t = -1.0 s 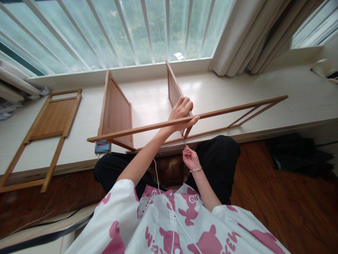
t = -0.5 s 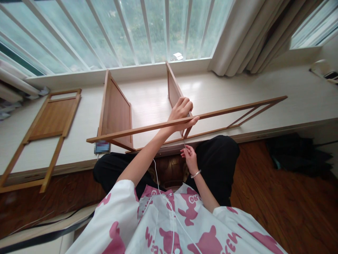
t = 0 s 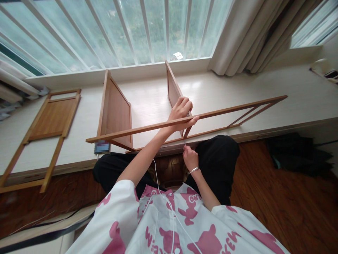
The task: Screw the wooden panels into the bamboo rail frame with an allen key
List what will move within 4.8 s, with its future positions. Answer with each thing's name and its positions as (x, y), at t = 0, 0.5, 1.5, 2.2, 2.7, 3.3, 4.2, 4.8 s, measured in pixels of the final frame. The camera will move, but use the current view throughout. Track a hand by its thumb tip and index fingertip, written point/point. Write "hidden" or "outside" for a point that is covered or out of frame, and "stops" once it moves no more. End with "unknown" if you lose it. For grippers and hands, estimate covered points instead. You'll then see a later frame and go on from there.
right hand: (186, 149)/(184, 150) (187, 146)/(184, 152) (187, 148)/(189, 150) (188, 149)/(192, 149) (187, 150)/(186, 149) (188, 146)/(184, 152) stops

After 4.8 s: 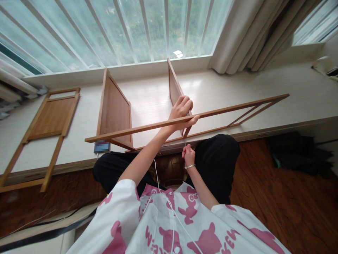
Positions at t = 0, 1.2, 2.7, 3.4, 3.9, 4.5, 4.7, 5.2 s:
metal allen key: (185, 144) (185, 144) (185, 144) (185, 144) (186, 146) (190, 156) (189, 157) (185, 160)
left hand: (201, 120)/(193, 113) (201, 120)/(194, 113) (202, 120)/(193, 113) (201, 120)/(193, 113) (201, 121)/(193, 113) (203, 120)/(198, 103) (201, 122)/(193, 96) (153, 156)/(156, 156)
right hand: (190, 145)/(185, 151) (188, 144)/(184, 149) (186, 145)/(187, 150) (186, 146)/(188, 150) (187, 150)/(189, 155) (192, 157)/(192, 163) (191, 158)/(190, 165) (188, 162)/(183, 167)

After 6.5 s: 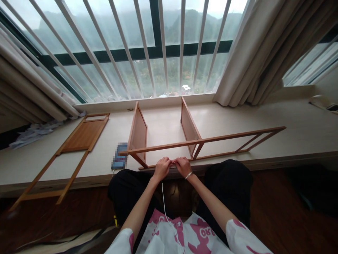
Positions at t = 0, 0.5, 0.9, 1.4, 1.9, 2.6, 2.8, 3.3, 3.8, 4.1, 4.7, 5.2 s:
bamboo rail frame with wooden panels: (201, 141) (196, 131) (196, 128) (194, 127) (184, 125) stops
metal allen key: (173, 162) (172, 152) (173, 149) (171, 148) (163, 145) (162, 145) (164, 144) (170, 154) stops
left hand: (172, 164)/(172, 164) (171, 153)/(171, 153) (172, 151)/(170, 151) (171, 149)/(170, 150) (162, 147)/(162, 148) (161, 147)/(161, 147) (161, 148)/(162, 146) (166, 155)/(167, 152) (169, 155)/(170, 155) (169, 155)/(170, 155) (169, 155)/(169, 155) (166, 155)/(166, 155)
right hand: (175, 162)/(174, 163) (173, 152)/(173, 153) (173, 150)/(173, 151) (172, 149)/(172, 149) (164, 147)/(164, 147) (163, 144)/(163, 145) (166, 142)/(165, 142) (174, 154)/(173, 154) (174, 155)/(174, 156) (176, 154)/(175, 155) stops

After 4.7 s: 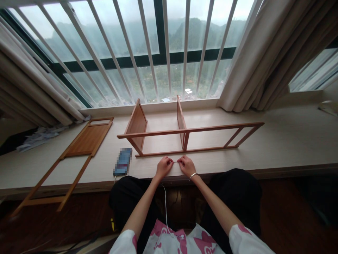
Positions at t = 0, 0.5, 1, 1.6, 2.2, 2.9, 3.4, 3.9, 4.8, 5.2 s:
left hand: (172, 162)/(172, 163) (169, 163)/(170, 162) (164, 172)/(164, 163) (166, 178)/(164, 160) stops
right hand: (180, 162)/(179, 162) (181, 160)/(179, 160) (187, 172)/(185, 161) stops

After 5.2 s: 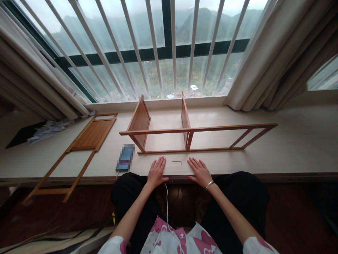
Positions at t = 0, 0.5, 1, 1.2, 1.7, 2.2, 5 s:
left hand: (168, 177)/(167, 159) (168, 178)/(167, 159) (168, 178)/(167, 159) (167, 177)/(166, 159) (168, 178)/(166, 160) (167, 179)/(165, 160) (132, 110)/(132, 111)

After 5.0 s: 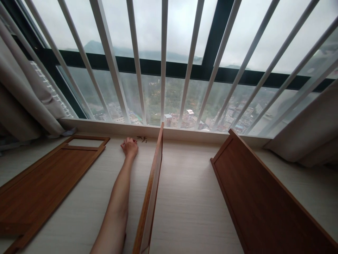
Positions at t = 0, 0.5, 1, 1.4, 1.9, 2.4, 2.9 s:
small screw: (128, 142) (127, 152) (96, 214) hidden hidden hidden hidden
left hand: (136, 141)/(136, 142) (130, 152)/(129, 152) (100, 209)/(98, 209) unknown

